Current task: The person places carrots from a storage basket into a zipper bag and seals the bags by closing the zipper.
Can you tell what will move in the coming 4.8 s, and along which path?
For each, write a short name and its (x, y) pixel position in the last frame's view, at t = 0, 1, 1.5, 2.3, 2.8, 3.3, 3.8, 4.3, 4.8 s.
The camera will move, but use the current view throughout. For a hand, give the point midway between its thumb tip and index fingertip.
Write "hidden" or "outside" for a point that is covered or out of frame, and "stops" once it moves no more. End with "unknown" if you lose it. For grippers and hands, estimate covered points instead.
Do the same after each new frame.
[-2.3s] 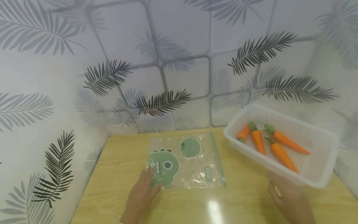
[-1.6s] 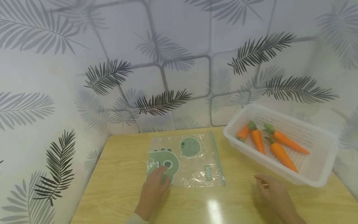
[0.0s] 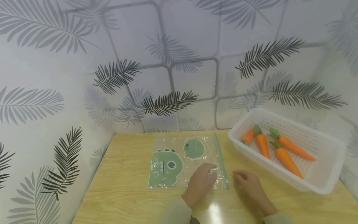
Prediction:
clear zipper bag with green dinosaur print: (189, 162) (189, 162) (189, 162) (188, 161) (187, 162) (184, 166) (182, 167) (182, 167) (189, 162)
left hand: (215, 164) (217, 157) (216, 154) (216, 155) (214, 159) (211, 164) (207, 166) (203, 161) (186, 150)
right hand: (231, 168) (224, 159) (221, 159) (221, 161) (221, 158) (215, 158) (214, 161) (217, 161) (224, 156)

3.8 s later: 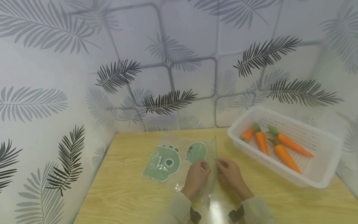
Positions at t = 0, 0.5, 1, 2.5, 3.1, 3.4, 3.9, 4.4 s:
clear zipper bag with green dinosaur print: (182, 164) (182, 164) (188, 159) (183, 158) (182, 157) (183, 156) (187, 156) (189, 151)
left hand: (207, 163) (203, 158) (186, 147) (190, 145) (191, 145) (189, 144) (188, 145) (193, 149)
right hand: (214, 158) (216, 158) (223, 153) (213, 158) (204, 165) (205, 166) (212, 163) (218, 160)

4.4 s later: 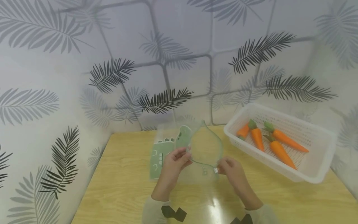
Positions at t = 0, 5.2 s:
clear zipper bag with green dinosaur print: (186, 151) (177, 164)

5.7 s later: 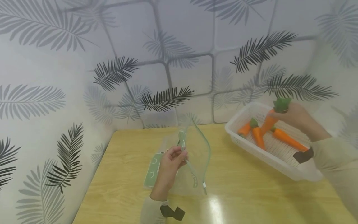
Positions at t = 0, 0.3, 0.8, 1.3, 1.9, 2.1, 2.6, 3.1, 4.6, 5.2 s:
thick orange carrot with green top: (270, 121) (262, 119) (247, 119) (232, 132) (215, 151) (212, 155) (208, 161) (204, 165) (197, 164) (184, 172)
right hand: (265, 112) (261, 113) (250, 113) (235, 126) (216, 143) (213, 146) (210, 156) (205, 158) (199, 159) (203, 154)

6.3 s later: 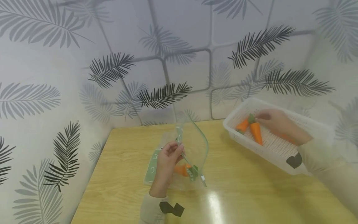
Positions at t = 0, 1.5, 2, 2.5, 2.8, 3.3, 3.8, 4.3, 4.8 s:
long orange carrot with green top: hidden hidden hidden (275, 137) (278, 129) (283, 123) (273, 113) (256, 101) (232, 108)

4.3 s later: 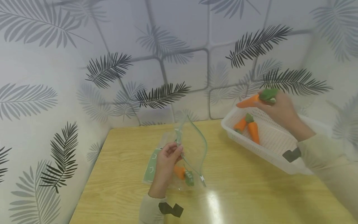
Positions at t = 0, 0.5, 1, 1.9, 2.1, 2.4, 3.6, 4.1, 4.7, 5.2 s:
thick orange carrot with green top: (179, 171) (179, 171) (179, 171) (179, 171) (180, 173) (181, 171) (183, 167) (182, 167) (183, 167) (183, 161)
long orange carrot with green top: (253, 101) (229, 108) (211, 122) (191, 126) (189, 126) (188, 127) (193, 130) (194, 133) (193, 137) (191, 131)
right hand: (251, 101) (233, 107) (215, 120) (195, 123) (193, 124) (192, 126) (197, 126) (198, 129) (197, 133) (196, 129)

